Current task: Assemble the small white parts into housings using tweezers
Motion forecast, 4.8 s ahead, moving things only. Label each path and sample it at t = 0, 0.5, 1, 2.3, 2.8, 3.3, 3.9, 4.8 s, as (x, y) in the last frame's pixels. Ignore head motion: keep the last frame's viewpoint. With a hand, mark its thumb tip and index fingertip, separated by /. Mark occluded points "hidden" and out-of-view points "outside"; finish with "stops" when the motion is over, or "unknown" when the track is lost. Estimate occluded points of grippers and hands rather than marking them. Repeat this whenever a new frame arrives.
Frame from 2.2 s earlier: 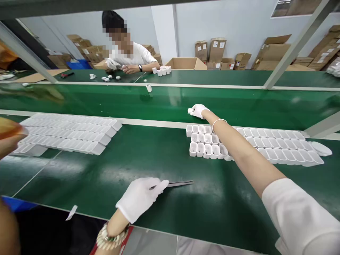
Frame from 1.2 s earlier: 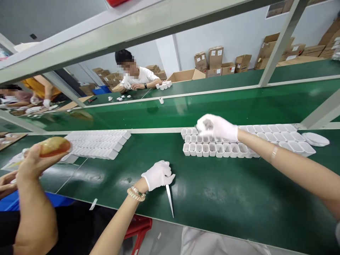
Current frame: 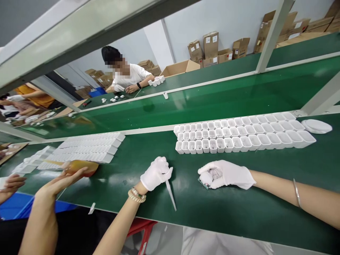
metal tweezers: (170, 191) (173, 191) hidden (183, 196) (183, 196) (183, 196) (183, 196) (162, 185)
white cap with circuit board: (206, 179) (209, 182) (207, 180) (194, 163) (194, 165) (190, 168) (195, 165) hidden
white plastic housing: (178, 147) (178, 147) (178, 147) (181, 166) (178, 165) (177, 166) (186, 167) (221, 107)
left hand: (79, 171)/(89, 174) (92, 189)/(104, 187) unknown
right hand: (212, 191)/(199, 174) (218, 197)/(201, 177) (215, 194)/(201, 175) (194, 173)/(187, 156) (195, 174)/(189, 162) (192, 188)/(184, 160) (188, 169)/(184, 164) (200, 133)/(197, 123)

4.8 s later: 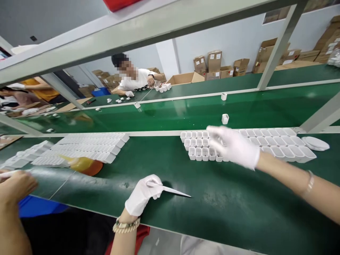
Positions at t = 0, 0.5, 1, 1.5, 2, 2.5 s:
metal tweezers: (171, 190) (180, 194) (180, 193) (172, 197) (179, 186) (173, 202)
left hand: (164, 183)/(159, 190) (172, 171)/(171, 181) (173, 172)/(172, 181) (172, 171)/(169, 182) (170, 169)/(169, 178) (174, 174)/(171, 183)
right hand: (210, 140)/(206, 131) (210, 193)/(209, 201) (211, 193)/(216, 202) (212, 194)/(218, 201) stops

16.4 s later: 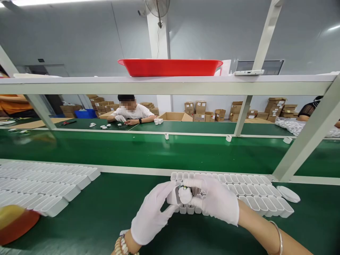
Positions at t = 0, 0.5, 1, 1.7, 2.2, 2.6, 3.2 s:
white cap with circuit board: (185, 195) (185, 195) (186, 198) (182, 198) (182, 202) (183, 203) (185, 209)
white plastic housing: (174, 195) (174, 195) (176, 198) (177, 200) (179, 204) (180, 204) (183, 210)
left hand: (174, 199)/(177, 183) (174, 198)/(177, 184) (174, 202)/(179, 187) (179, 203)/(178, 188) (183, 208)/(180, 192) (182, 210)/(178, 192) (185, 213)/(183, 198)
right hand: (185, 198)/(180, 197) (187, 195)/(186, 199) (190, 200)/(188, 204) (184, 204)/(177, 181) (182, 218)/(176, 179) (178, 222)/(174, 183) (179, 213)/(170, 188)

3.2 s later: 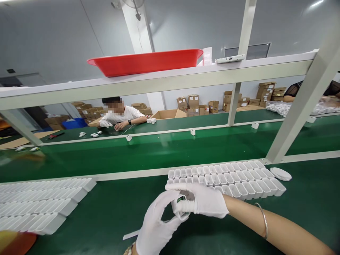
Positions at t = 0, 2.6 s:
white plastic housing: (178, 206) (186, 156)
right hand: (173, 210)/(165, 187) (167, 247)/(161, 232)

